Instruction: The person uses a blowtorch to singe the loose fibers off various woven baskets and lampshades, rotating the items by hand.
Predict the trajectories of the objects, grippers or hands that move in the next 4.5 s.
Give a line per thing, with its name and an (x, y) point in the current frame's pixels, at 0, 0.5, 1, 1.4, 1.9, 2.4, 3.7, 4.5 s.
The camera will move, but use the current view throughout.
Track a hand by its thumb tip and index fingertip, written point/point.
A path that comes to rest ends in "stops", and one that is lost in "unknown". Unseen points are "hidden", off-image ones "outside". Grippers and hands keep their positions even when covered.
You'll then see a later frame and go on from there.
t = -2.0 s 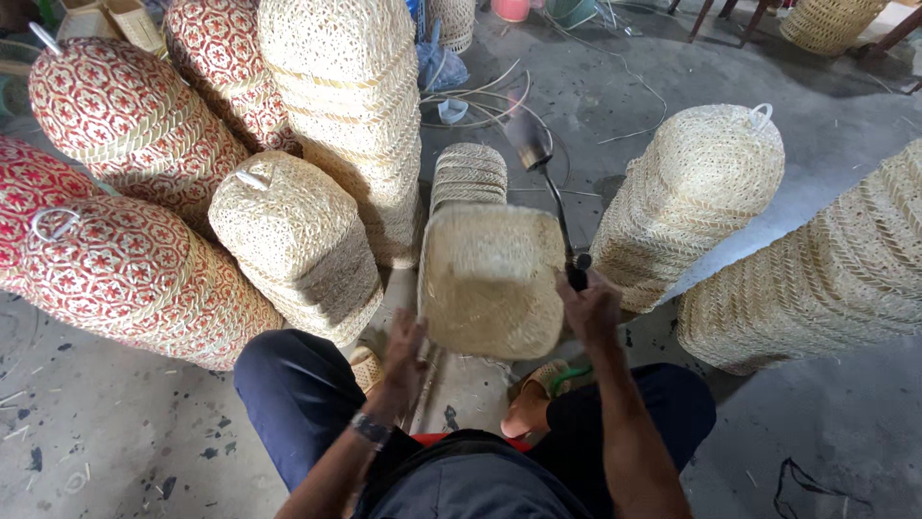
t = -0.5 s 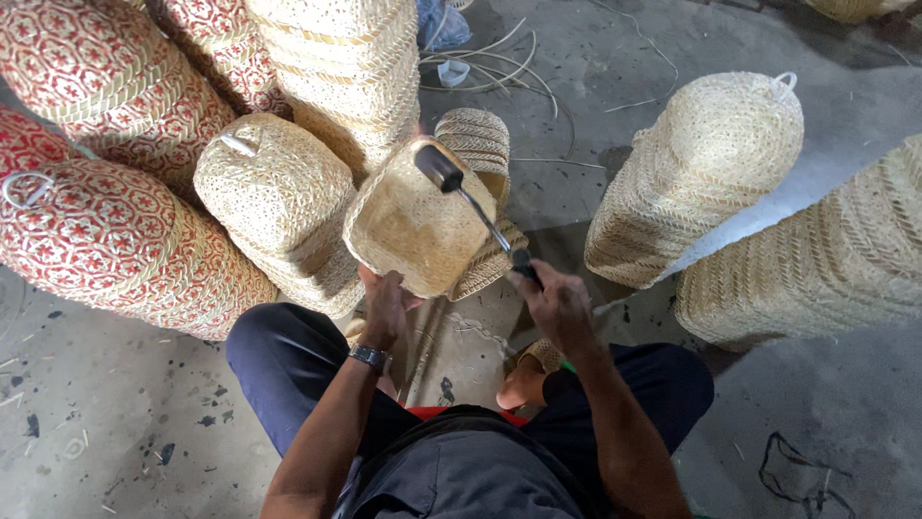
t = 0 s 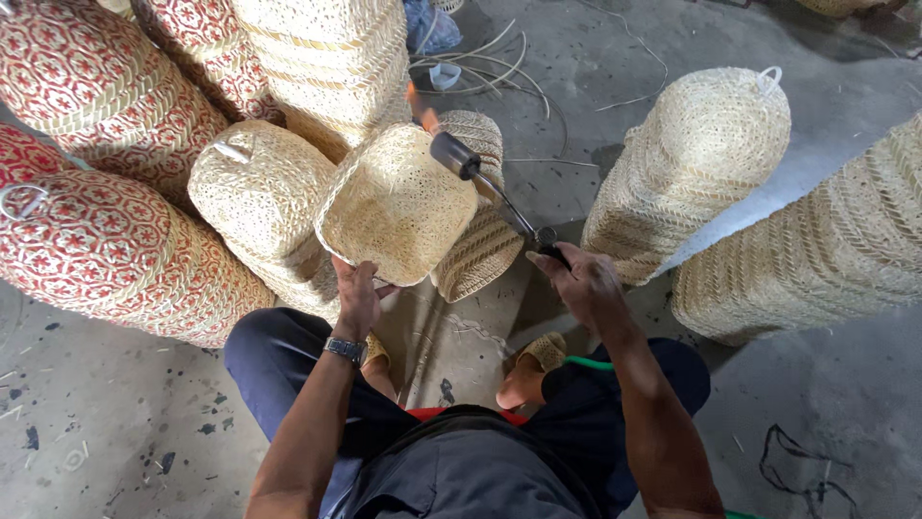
gas blowtorch with green hose: (500, 198) (506, 243) (475, 242) (469, 265) (471, 273) (504, 253) (570, 221) (576, 236)
woven straw basket with white loop: (396, 205) (381, 193) (395, 193) (380, 177) (353, 170) (367, 171) (439, 203) (433, 203)
left hand: (372, 265)/(344, 237) (369, 261)/(345, 238) (392, 266)/(354, 238) (385, 255)/(339, 229) (363, 246)/(336, 234) (361, 242)/(340, 226) (386, 166)/(371, 164) (426, 158)/(416, 142)
right hand: (538, 259)/(545, 264) (540, 290)/(548, 289) (503, 279)/(517, 277) (507, 311)/(507, 299) (511, 313)/(523, 313) (547, 299)/(553, 293) (616, 272)/(624, 300) (618, 289)/(619, 310)

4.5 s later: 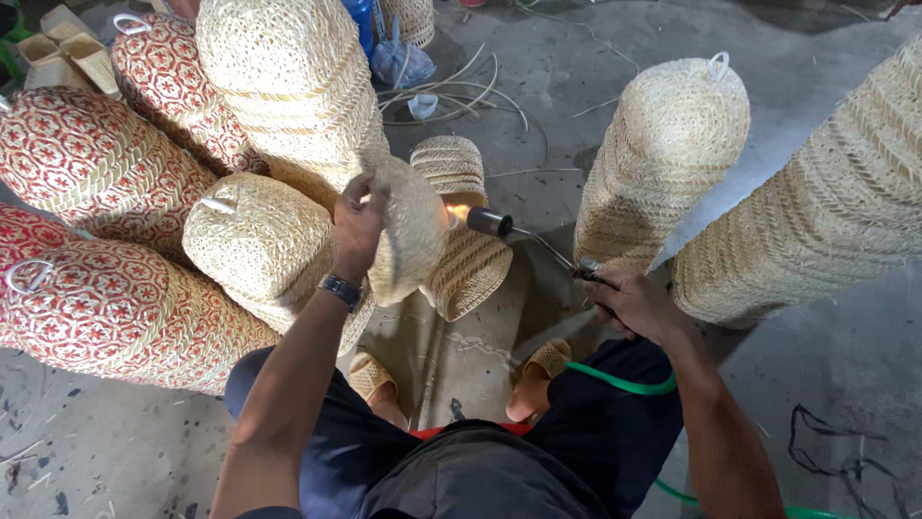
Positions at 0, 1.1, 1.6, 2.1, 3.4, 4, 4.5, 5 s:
gas blowtorch with green hose: (540, 241) (513, 227) (503, 228) (505, 210) (509, 238) (499, 248) (493, 233) (508, 214)
woven straw basket with white loop: (401, 228) (385, 236) (358, 219) (348, 226) (329, 212) (329, 206) (332, 201) (320, 189)
left hand: (386, 186)/(376, 173) (327, 216)/(333, 228) (291, 210)/(295, 222) (275, 210)/(282, 223) (256, 239)/(278, 220) (261, 239)/(284, 234) (271, 240)/(293, 228) (257, 222)/(272, 244)
right hand: (587, 287)/(592, 308) (575, 270)/(589, 294) (566, 265)/(578, 285) (562, 251)/(573, 268) (572, 277)/(575, 293) (553, 287)/(554, 296) (542, 284)/(541, 293) (570, 268)/(571, 281)

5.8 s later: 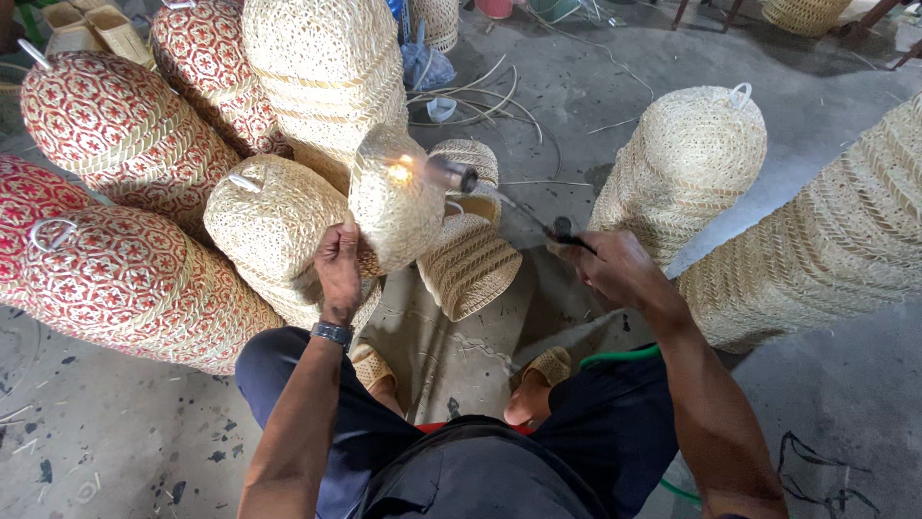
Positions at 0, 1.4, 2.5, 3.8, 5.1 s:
gas blowtorch with green hose: (511, 203) (511, 258) (563, 198) (591, 207) (582, 153)
woven straw basket with white loop: (395, 199) (374, 186) (377, 200) (269, 176) (272, 201)
left hand: (350, 225)/(363, 239) (367, 225)/(365, 208) (291, 200)/(306, 191) (243, 222)/(249, 212) (450, 280)/(441, 285)
right hand: (561, 250)/(571, 270) (566, 299)/(571, 303) (625, 251)/(632, 279) (628, 270)/(632, 294) (584, 200)/(583, 226)

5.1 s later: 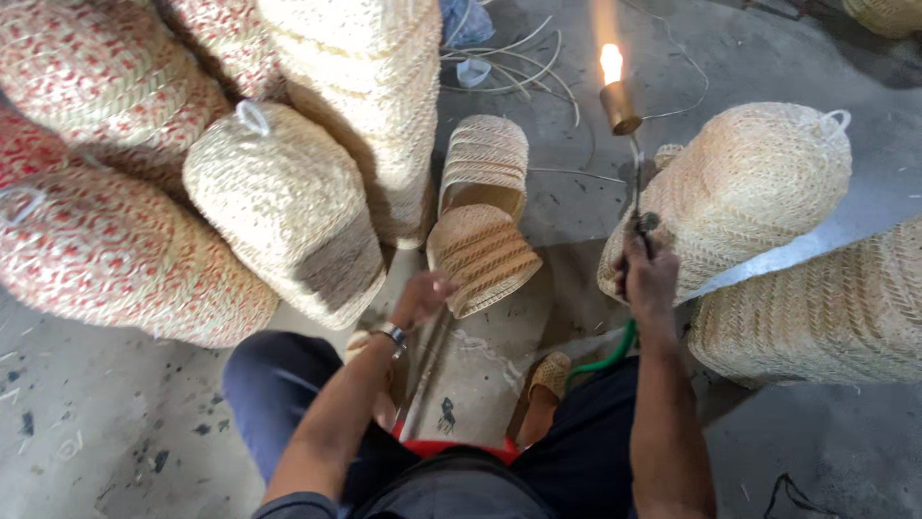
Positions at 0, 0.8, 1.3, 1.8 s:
gas blowtorch with green hose: (637, 173) (609, 174) (580, 187) (533, 239)
short stack of nested woven baskets: (481, 259) (481, 276) (486, 299) (499, 323)
left hand: (461, 285)/(451, 286) (453, 283)/(453, 286) (466, 282)/(458, 291) (486, 296)/(495, 307)
right hand: (630, 229)/(623, 258) (613, 231)/(615, 250) (592, 239)/(596, 254) (520, 288)/(534, 296)

